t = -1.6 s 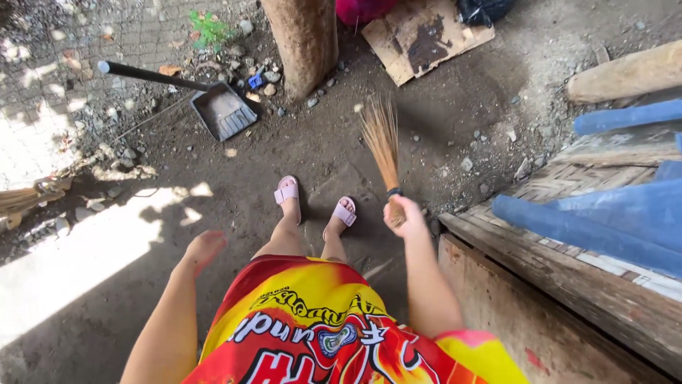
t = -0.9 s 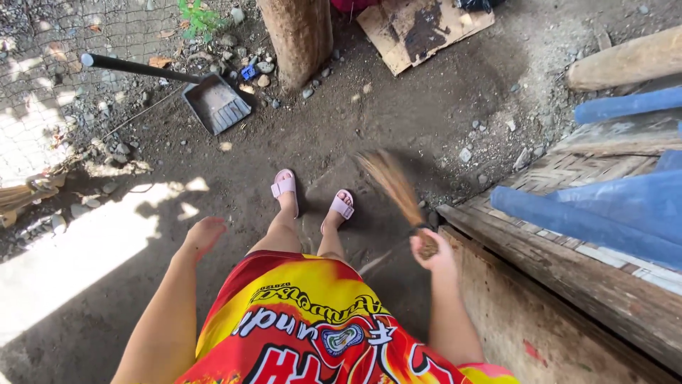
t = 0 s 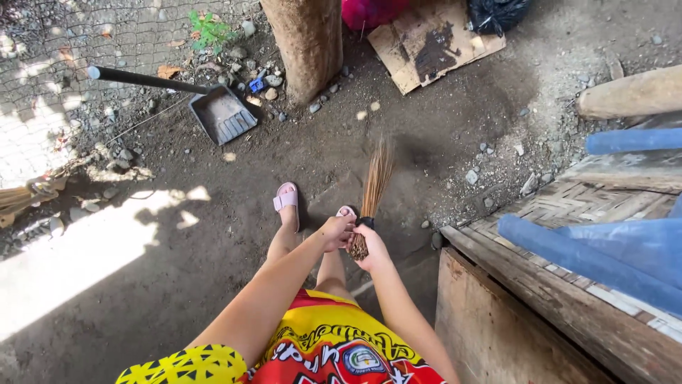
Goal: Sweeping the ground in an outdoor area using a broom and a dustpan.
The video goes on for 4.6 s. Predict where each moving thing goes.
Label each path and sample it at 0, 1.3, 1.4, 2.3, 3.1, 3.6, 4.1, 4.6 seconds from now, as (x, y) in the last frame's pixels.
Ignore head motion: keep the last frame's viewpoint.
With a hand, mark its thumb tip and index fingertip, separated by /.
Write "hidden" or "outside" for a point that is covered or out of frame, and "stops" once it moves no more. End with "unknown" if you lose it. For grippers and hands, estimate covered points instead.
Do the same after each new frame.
brown stick broom with black binding: (372, 201) (339, 127) (359, 102) (391, 74) (381, 92) (402, 95) (390, 139) (450, 210)
left hand: (356, 216)/(356, 225) (361, 141)/(367, 150) (380, 112)/(384, 125) (400, 106)/(404, 117) (396, 108)/(401, 121) (419, 110)/(426, 121) (352, 173)/(352, 172) (371, 180)/(374, 179)
right hand: (356, 227)/(352, 227) (351, 154)/(351, 158) (368, 124)/(368, 128) (384, 128)/(385, 127) (384, 126)/(385, 128) (408, 121)/(409, 125) (375, 190)/(375, 193) (430, 235)/(428, 238)

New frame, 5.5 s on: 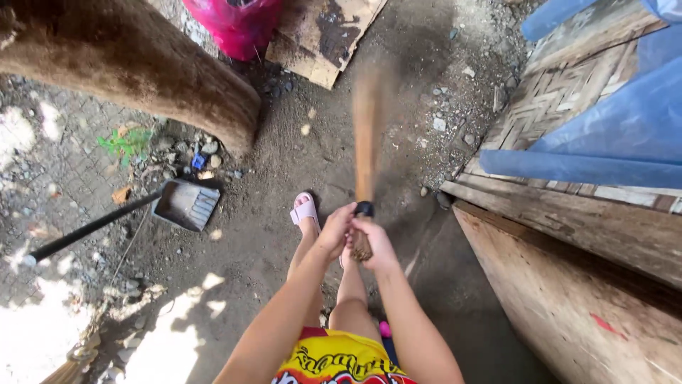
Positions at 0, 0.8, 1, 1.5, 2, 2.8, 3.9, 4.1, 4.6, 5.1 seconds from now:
brown stick broom with black binding: (365, 171) (355, 141) (379, 103) (442, 18) outside outside (466, 11) (426, 30) (411, 84) (434, 141)
left hand: (354, 206)/(360, 207) (356, 188)/(359, 186) (378, 157)/(383, 156) (427, 68)/(424, 68) (379, 116)/(378, 117) (390, 92)/(390, 94) (402, 84)/(401, 86) (383, 97)/(385, 97) (384, 128)/(386, 127) (304, 168)/(310, 166)
right hand: (357, 218)/(354, 220) (345, 203)/(340, 206) (373, 172)/(368, 175) (448, 68)/(448, 71) outside outside (424, 51)/(425, 59) (414, 71)/(414, 79) (408, 130)/(408, 135) (418, 191)/(417, 198)

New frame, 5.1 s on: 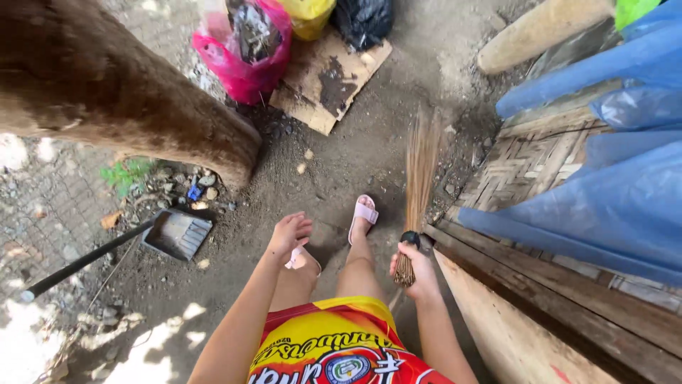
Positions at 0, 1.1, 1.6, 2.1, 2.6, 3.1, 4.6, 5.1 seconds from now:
brown stick broom with black binding: (417, 203) (237, 286) outside outside outside outside outside outside
left hand: (301, 216)/(306, 212) (241, 266)/(251, 263) outside outside outside outside outside outside
right hand: (401, 244)/(401, 250) (225, 296)/(233, 301) outside outside outside outside outside outside

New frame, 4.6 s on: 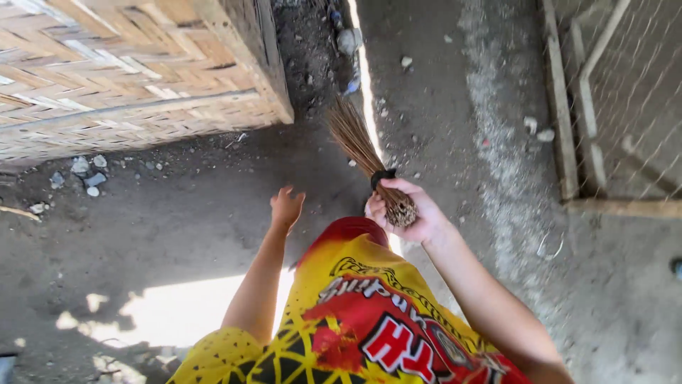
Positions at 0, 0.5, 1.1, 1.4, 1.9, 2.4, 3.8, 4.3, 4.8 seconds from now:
brown stick broom with black binding: (371, 163) (490, 95) (478, 97) (475, 159) (475, 175) (453, 135) (478, 154) (471, 239) (468, 244)
left hand: (303, 193)/(289, 184) (348, 194)/(344, 195) (490, 181)/(475, 185) (519, 194)/(504, 201) (515, 196)/(504, 200) (522, 201)/(512, 205) (515, 159)/(521, 151) (535, 261)/(529, 256) (552, 304)/(546, 298)
right hand: (386, 181)/(381, 193) (516, 107)/(503, 115) (516, 110)/(519, 110) (496, 149)/(505, 142) (518, 161)/(522, 161) (510, 144)/(512, 141) (534, 140)/(539, 139) (522, 233)/(524, 227) (492, 237)/(499, 232)

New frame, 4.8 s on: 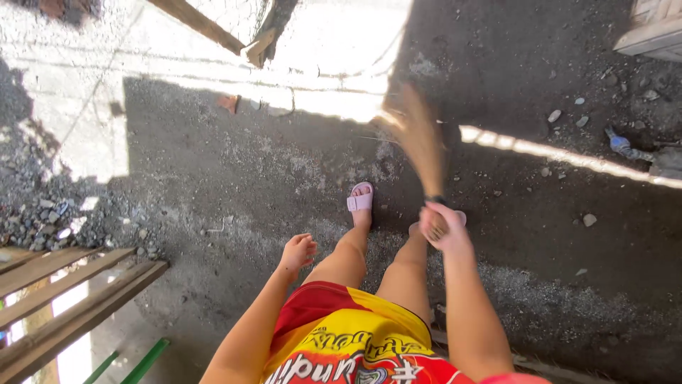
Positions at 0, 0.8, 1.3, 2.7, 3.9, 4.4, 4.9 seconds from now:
brown stick broom with black binding: (428, 171) (500, 181) (509, 105) (657, 276) (536, 164) (476, 61) (554, 66)
left hand: (309, 237)/(311, 236) (317, 218)/(319, 215) (358, 217)/(358, 213) (491, 290)/(488, 287) (553, 216)/(544, 209) (500, 95)/(489, 96) (546, 110)/(537, 95)
right hand: (424, 202)/(431, 210) (486, 199)/(485, 203) (507, 157)/(497, 149) (660, 316)/(648, 314) (523, 225)/(515, 225) (491, 109)/(490, 117) (515, 109)/(508, 111)

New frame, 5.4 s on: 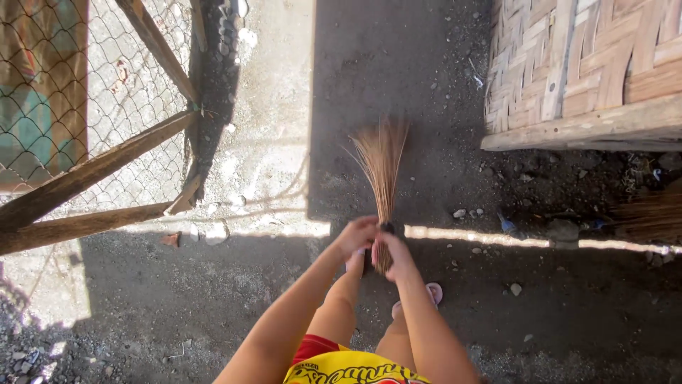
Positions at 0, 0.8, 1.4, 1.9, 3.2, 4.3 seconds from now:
brown stick broom with black binding: (384, 199) (442, 200) (470, 149) (384, 70) (461, 278) (524, 370)
left hand: (374, 228)/(377, 219) (329, 251)/(334, 245) (343, 194)/(349, 188) (364, 177)/(374, 175) (366, 287)/(367, 281) (433, 361)/(430, 352)
right hand: (378, 232)/(376, 240) (428, 223)/(427, 229) (463, 176)/(457, 181) (378, 121)/(379, 120) (448, 336)/(447, 335) outside

